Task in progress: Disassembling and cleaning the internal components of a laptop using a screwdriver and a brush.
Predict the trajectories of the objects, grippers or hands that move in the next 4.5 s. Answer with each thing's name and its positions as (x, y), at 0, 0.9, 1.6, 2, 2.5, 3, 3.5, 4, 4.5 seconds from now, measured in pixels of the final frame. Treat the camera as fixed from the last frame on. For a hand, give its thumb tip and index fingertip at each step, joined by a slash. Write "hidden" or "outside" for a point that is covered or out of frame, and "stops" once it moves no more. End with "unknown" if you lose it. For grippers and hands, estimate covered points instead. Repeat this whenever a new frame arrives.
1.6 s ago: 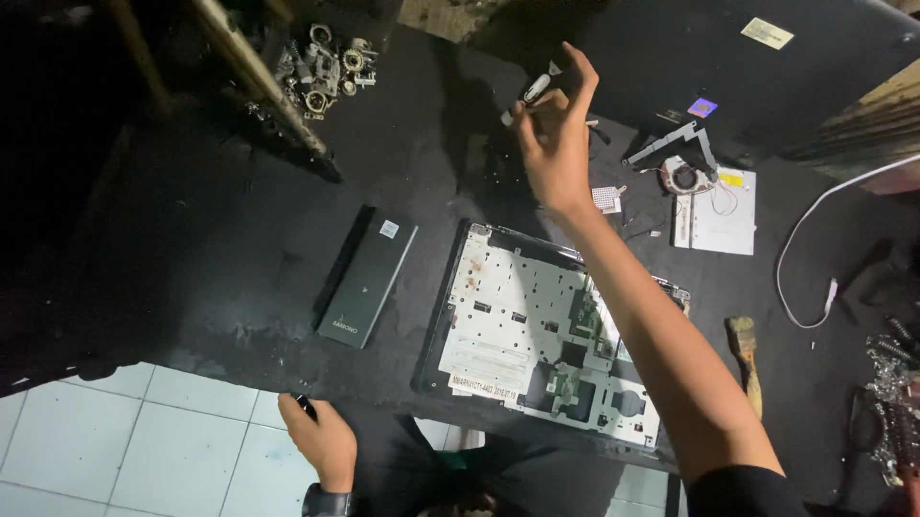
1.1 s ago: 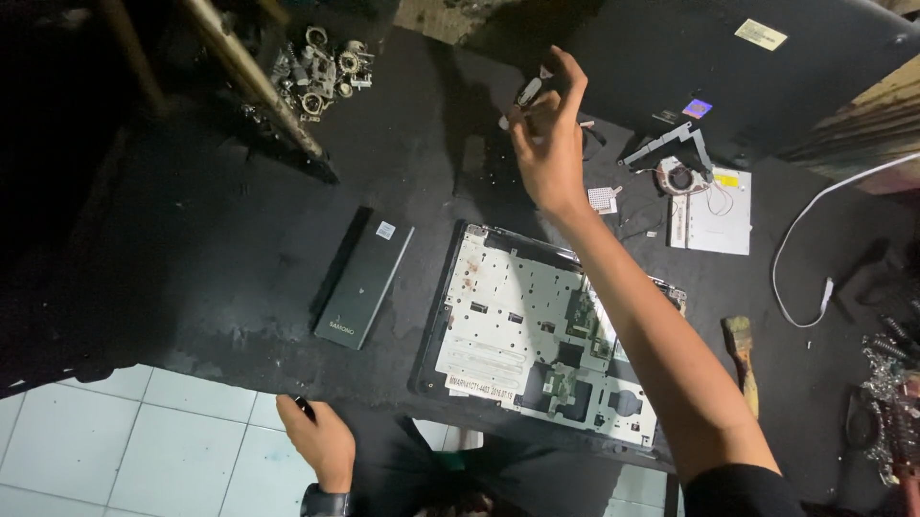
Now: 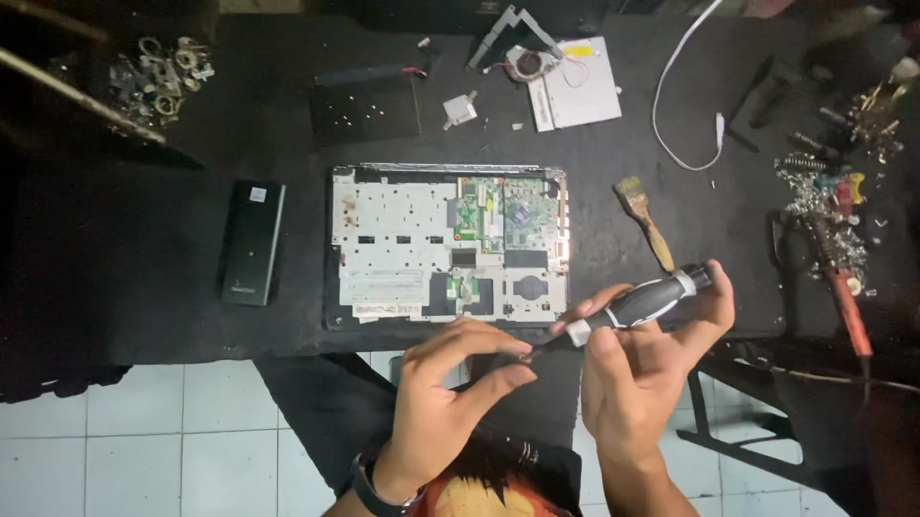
black and white screwdriver: (632, 306) (587, 371) (507, 153) (503, 158) (504, 152) (519, 139) (518, 140) (520, 139) (495, 145)
left hand: (531, 372)/(523, 352) (507, 358)/(507, 345) (500, 257)/(478, 225) (496, 254)/(477, 226) (494, 255)/(479, 226) (498, 254)/(481, 216) (496, 253)/(481, 217) (496, 252)/(481, 216) (496, 254)/(480, 224)
right hand: (602, 326)/(708, 271) (552, 365)/(589, 355) (503, 167)/(540, 124) (500, 178)/(532, 138) (489, 172)/(536, 128) (492, 153)/(554, 111) (487, 148)/(549, 110) (490, 149)/(551, 111) (474, 168)/(512, 119)

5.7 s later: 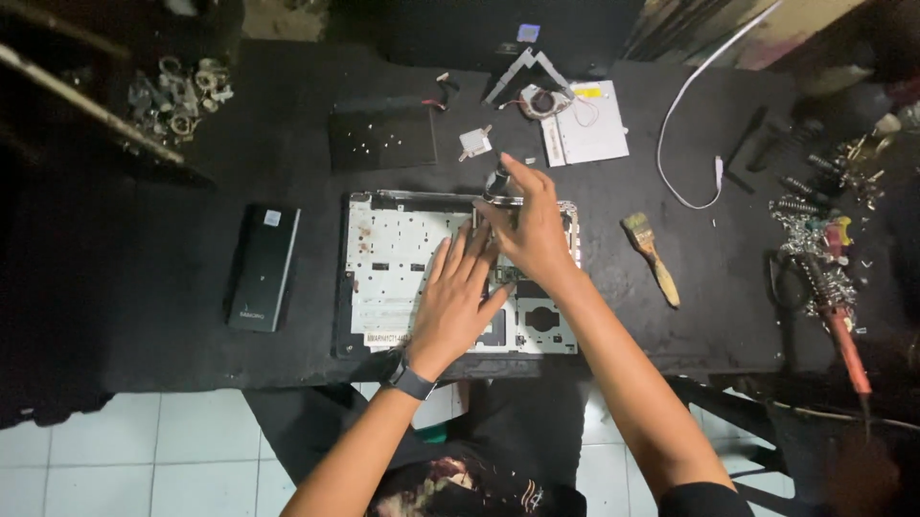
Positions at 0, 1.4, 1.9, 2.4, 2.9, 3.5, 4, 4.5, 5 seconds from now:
black and white screwdriver: (497, 184) (486, 193) (492, 184) (496, 184) (492, 187) (488, 193) (485, 190) (593, 379) (546, 451)
left hand: (516, 285)/(501, 242) (516, 287)/(500, 246) (518, 287)/(501, 244) (517, 286)/(503, 243) (517, 286)/(501, 242) (517, 286)/(499, 247) (517, 287)/(499, 246) (519, 289)/(516, 249) (573, 303)/(575, 254)
right hand: (484, 207)/(505, 159) (474, 210)/(481, 167) (481, 207)/(498, 160) (486, 206)/(500, 159) (484, 206)/(489, 165) (483, 206)/(492, 168) (482, 208)/(488, 162) (599, 367)/(591, 326) (534, 440)/(514, 416)

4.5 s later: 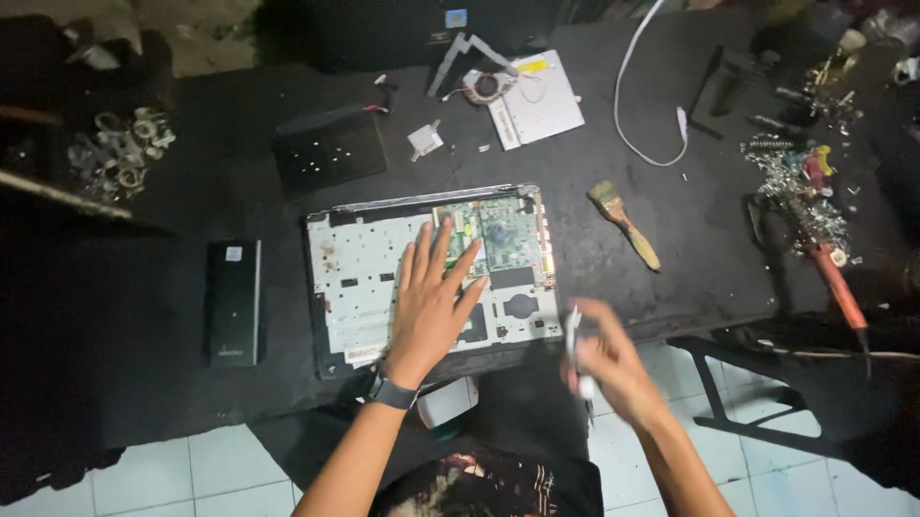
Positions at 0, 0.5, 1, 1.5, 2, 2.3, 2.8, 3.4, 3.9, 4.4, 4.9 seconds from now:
black and white screwdriver: (576, 356) (549, 432) (543, 426) (540, 419) (540, 420) (540, 421) (648, 337) (592, 358) (598, 355) (588, 332) (630, 180)
left hand: (487, 280)/(479, 239) (544, 284)/(539, 234) (489, 258)/(494, 240) (282, 169)/(285, 160) (297, 152)/(291, 159) (295, 147)/(292, 151) (436, 302)/(454, 296) (488, 345)/(511, 354) (494, 345)/(516, 350) (508, 317)/(532, 320) (494, 268)/(498, 240)
right hand: (579, 344)/(569, 303) (534, 424)/(513, 403) (529, 411)/(513, 395) (533, 414)/(519, 395) (531, 411)/(514, 395) (530, 411)/(513, 392) (625, 365)/(680, 299) (603, 359)/(625, 355) (551, 354)/(633, 356) (552, 327)/(646, 350) (588, 200)/(689, 159)

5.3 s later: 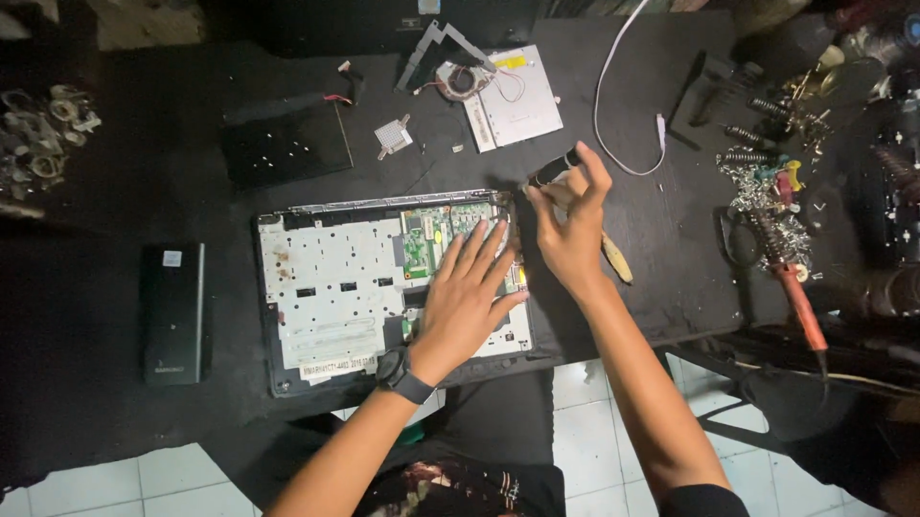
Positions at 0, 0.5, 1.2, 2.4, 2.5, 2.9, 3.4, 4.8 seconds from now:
black and white screwdriver: (549, 172) (536, 177) (529, 175) (529, 178) (534, 176) (540, 174) (351, 136) (597, 333)
left hand: (528, 293)/(513, 251) (529, 292)/(511, 255) (531, 295)/(508, 261) (529, 294)/(508, 262) (529, 294)/(508, 261) (525, 297)/(507, 259) (510, 293)/(499, 266) (466, 377)/(473, 337)
right hand: (540, 193)/(585, 146) (526, 198)/(562, 149) (516, 196)/(547, 149) (519, 199)/(545, 151) (524, 199)/(553, 151) (523, 198)/(561, 152) (345, 153)/(371, 85) (570, 342)/(684, 290)

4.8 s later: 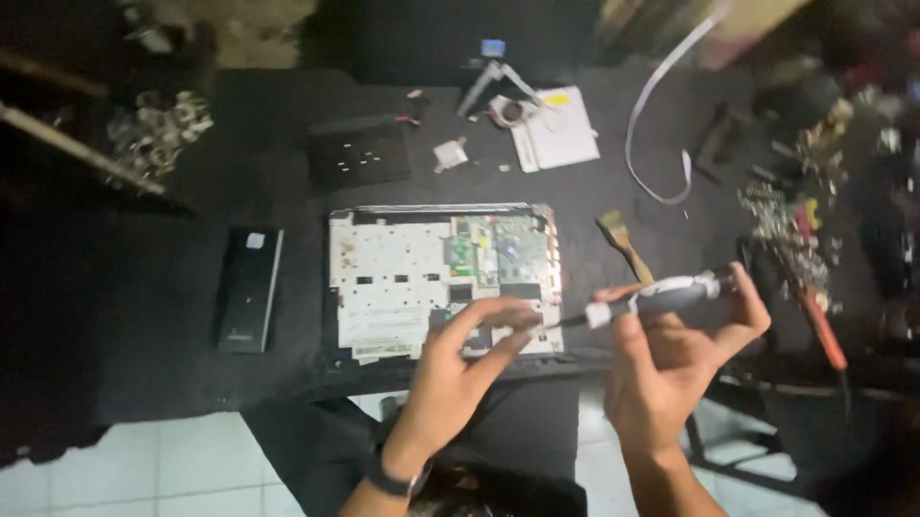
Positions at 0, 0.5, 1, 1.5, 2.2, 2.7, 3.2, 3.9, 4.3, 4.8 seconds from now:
black and white screwdriver: (647, 300) (665, 352) (659, 390) (632, 390) (534, 262) (513, 270) (507, 270) (500, 283) stops
left hand: (529, 335)/(534, 305) (546, 382)/(550, 367) (542, 387)/(543, 371) (534, 387)/(541, 376) (481, 271)/(489, 239) stops
right hand: (623, 306)/(724, 266) (635, 360)/(735, 336) (624, 388)/(752, 399) (607, 384)/(715, 400) (517, 283)/(561, 252) (507, 287)/(541, 255) (501, 287)/(529, 253) (492, 288)/(500, 261) (494, 286)/(506, 259) (492, 289)/(510, 264)

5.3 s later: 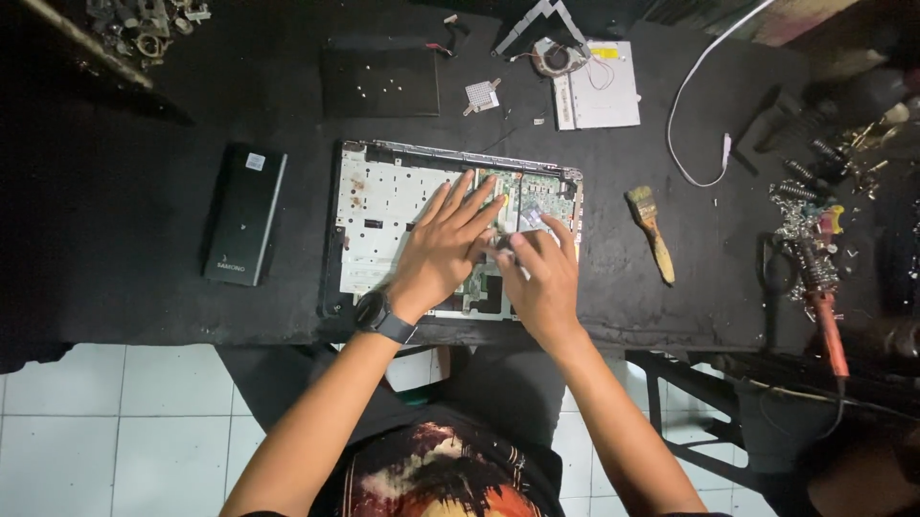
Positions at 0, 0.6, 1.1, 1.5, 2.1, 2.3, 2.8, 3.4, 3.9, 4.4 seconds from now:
black and white screwdriver: (505, 246) (514, 234) (510, 242) (512, 243) (514, 238) (509, 243) (549, 400) (525, 429) (521, 432) (569, 275)
left hand: (496, 232)/(509, 197) (493, 234)/(505, 198) (495, 235)/(507, 198) (494, 235)/(506, 200) (495, 234)/(505, 200) (497, 234)/(508, 199) (498, 232)/(507, 201) (400, 310)/(412, 296) (259, 389)/(245, 399) (262, 387)/(251, 392)
right hand: (499, 247)/(515, 225) (498, 247)/(531, 220) (497, 252)/(525, 229) (507, 252)/(529, 231) (508, 251)/(530, 221) (506, 255)/(523, 232) (547, 397)/(541, 343) (519, 416)/(493, 388) (508, 394)/(482, 392) (571, 262)/(562, 293)

